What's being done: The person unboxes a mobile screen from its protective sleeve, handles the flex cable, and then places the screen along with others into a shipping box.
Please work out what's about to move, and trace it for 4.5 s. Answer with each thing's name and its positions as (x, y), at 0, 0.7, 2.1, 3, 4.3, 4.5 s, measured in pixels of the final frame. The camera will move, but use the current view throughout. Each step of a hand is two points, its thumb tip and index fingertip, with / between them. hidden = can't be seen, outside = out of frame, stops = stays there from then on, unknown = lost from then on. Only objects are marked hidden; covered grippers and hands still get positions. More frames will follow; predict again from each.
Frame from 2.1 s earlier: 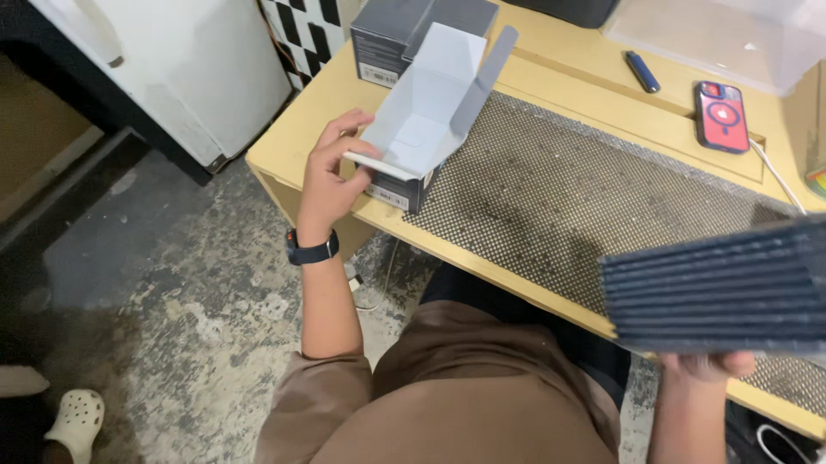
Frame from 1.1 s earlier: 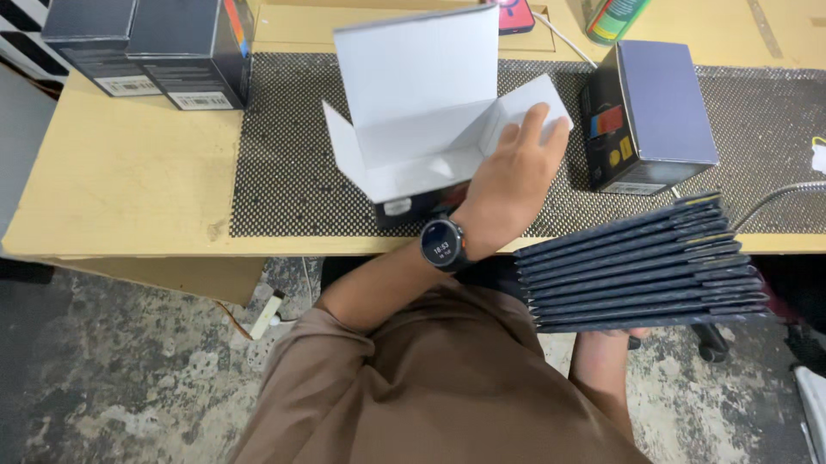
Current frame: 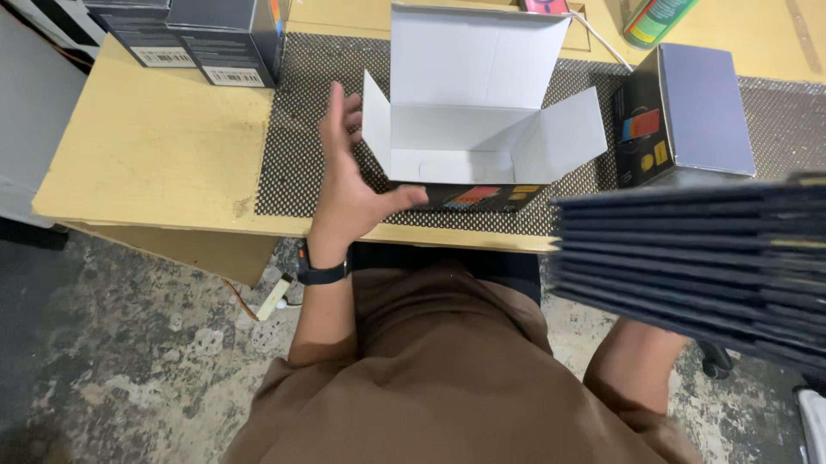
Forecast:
dark cardboard box marked 11 pcs: (465, 152) (444, 140) (516, 158) (541, 149) (505, 152) (510, 150)
stack of screens in dark sleeves: (697, 264) (610, 104) (589, 199) (587, 206) hidden hidden
left hand: (425, 200)/(332, 93) (432, 218)/(405, 100) (496, 214)/(528, 132) (556, 205)/(546, 178) (434, 186)/(433, 125) (443, 186)/(445, 125)
right hand: (710, 249)/(706, 260) (557, 202)/(576, 135) (527, 232)/(535, 193) (519, 225)/(528, 186) (530, 218)/(513, 175) (514, 219)/(511, 179)

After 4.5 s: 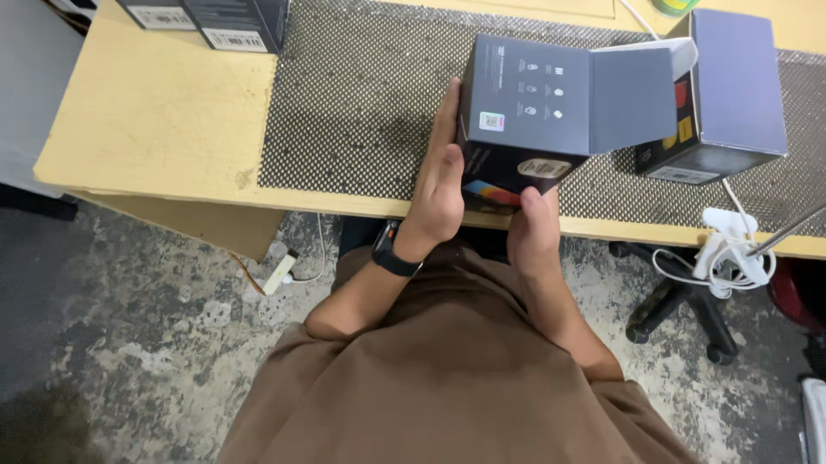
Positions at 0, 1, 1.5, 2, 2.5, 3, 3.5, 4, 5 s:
dark cardboard box marked 11 pcs: (527, 122) (496, 114) (486, 150) (489, 148) (492, 149) (487, 146) stops
stack of screens in dark sleeves: hidden (528, 136) (486, 141) (486, 139) hidden hidden hidden hidden hidden
left hand: (455, 159)/(458, 94) (480, 186)/(489, 10) (437, 204)/(399, 120) (422, 127)/(379, 63) (431, 172)/(417, 96) (431, 171)/(433, 158) (427, 166)/(425, 182) (427, 160)/(412, 149) (481, 195)/(475, 179)
right hand: (528, 197)/(525, 155) (564, 230)/(621, 188) (530, 213)/(540, 192) (555, 147)/(583, 97) (556, 145)/(574, 147) (555, 188)/(557, 172) (573, 207)/(551, 187) (558, 188)/(556, 124) (505, 204)/(554, 136)

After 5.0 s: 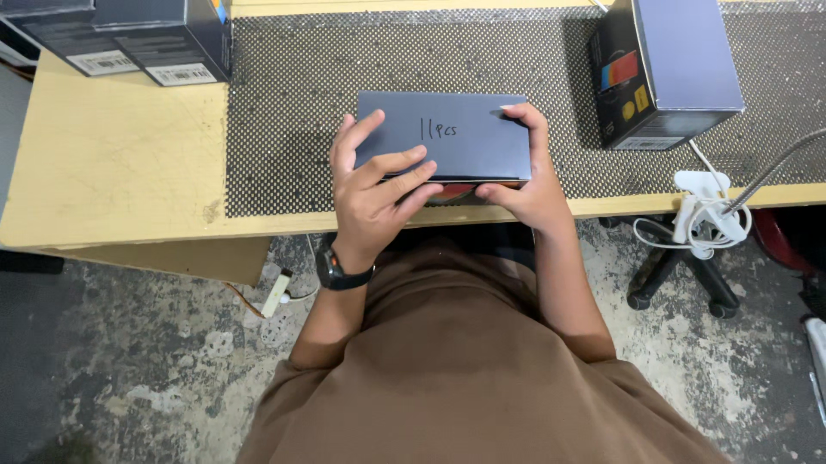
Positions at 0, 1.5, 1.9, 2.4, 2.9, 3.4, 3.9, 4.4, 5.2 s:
dark cardboard box marked 11 pcs: (443, 142) (779, 6) (747, 10) (743, 7) (693, 29) stops
dark cardboard box marked 11 pcs: (170, 36) (170, 36) (170, 36) (170, 36) (170, 36) (170, 36) (170, 36) (176, 5) (484, 90)
left hand: (447, 192)/(437, 177) (646, 185)/(701, 107) (654, 141)/(668, 66) (651, 150)/(663, 82) (536, 190)/(551, 163) (296, 66)/(284, 31) (227, 49)/(123, 6) (212, 69)/(103, 6) (497, 191)/(441, 131)
right hand: (475, 197)/(514, 121) (711, 89)/outside (711, 65)/outside (717, 57)/outside (657, 117)/(665, 115) (481, 101)/(476, 85) (468, 152)/(465, 149) (477, 174)/(472, 170) (511, 189)/(501, 108)

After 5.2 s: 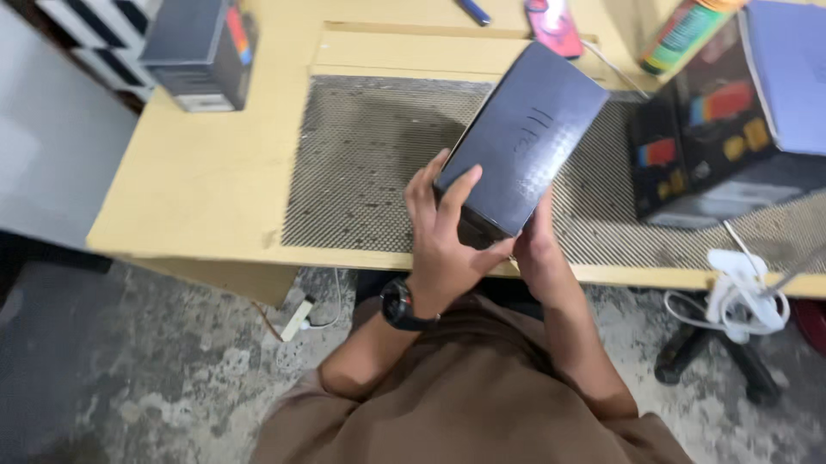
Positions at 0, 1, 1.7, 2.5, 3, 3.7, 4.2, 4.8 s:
dark cardboard box marked 11 pcs: (523, 144) (491, 162) (479, 167) (474, 171) (471, 175) (472, 187) stops
left hand: (524, 241)/(478, 178) (472, 215)/(435, 158) (467, 212)/(455, 183) (454, 220)/(460, 194) (449, 222)/(459, 202) (447, 220)/(457, 199) (495, 145)/(488, 86) (438, 126)/(462, 95)
right hand: (538, 240)/(536, 162) (581, 158)/(564, 119) (500, 214)/(567, 149) (488, 202)/(484, 145) (475, 202)/(459, 136) (478, 165)/(462, 124) (515, 124)/(531, 105) (536, 199)/(537, 175)

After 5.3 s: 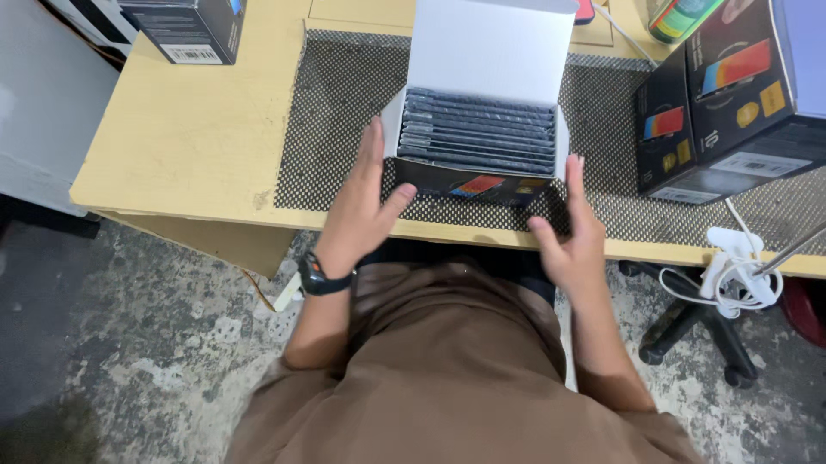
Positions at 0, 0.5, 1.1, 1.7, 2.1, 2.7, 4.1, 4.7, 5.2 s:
left hand: (414, 195)/(380, 130) (398, 192)/(380, 158) (421, 58)/(397, 26) (429, 82)/(417, 46) (431, 92)/(402, 81) (438, 91)/(396, 93) (435, 96)/(398, 95) (431, 97)/(415, 94) (431, 96)/(415, 94)
right hand: (534, 221)/(577, 164) (533, 200)/(559, 139) (457, 143)/(474, 111) (455, 139)/(477, 110) (454, 141)/(478, 105) (468, 148)/(474, 113) (474, 193)/(474, 180) (476, 196)/(469, 180) (478, 201)/(469, 176)

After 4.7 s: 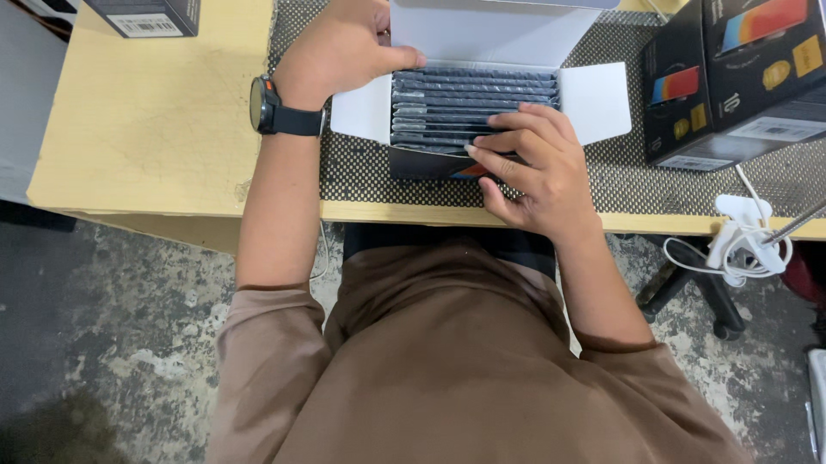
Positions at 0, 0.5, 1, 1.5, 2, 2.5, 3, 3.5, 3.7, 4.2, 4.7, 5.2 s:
left hand: (423, 67)/(405, 64) (423, 66)/(404, 63) (424, 65)/(387, 62) (423, 65)/(390, 63) (422, 64)/(409, 58) (424, 65)/(397, 63) (423, 68)/(407, 62) (424, 64)/(413, 53) (425, 64)/(401, 46) (472, 178)/(447, 108) (472, 210)/(469, 172) (471, 217)/(470, 176)
right hand: (480, 181)/(470, 162) (481, 185)/(470, 159) (467, 192)/(474, 161) (456, 188)/(483, 153) (449, 191)/(476, 153) (434, 187)/(471, 149) (446, 175)/(478, 143) (441, 184)/(475, 133) (435, 175)/(472, 111) (474, 105)/(464, 74) (451, 81)/(463, 75) (462, 153)/(462, 70)

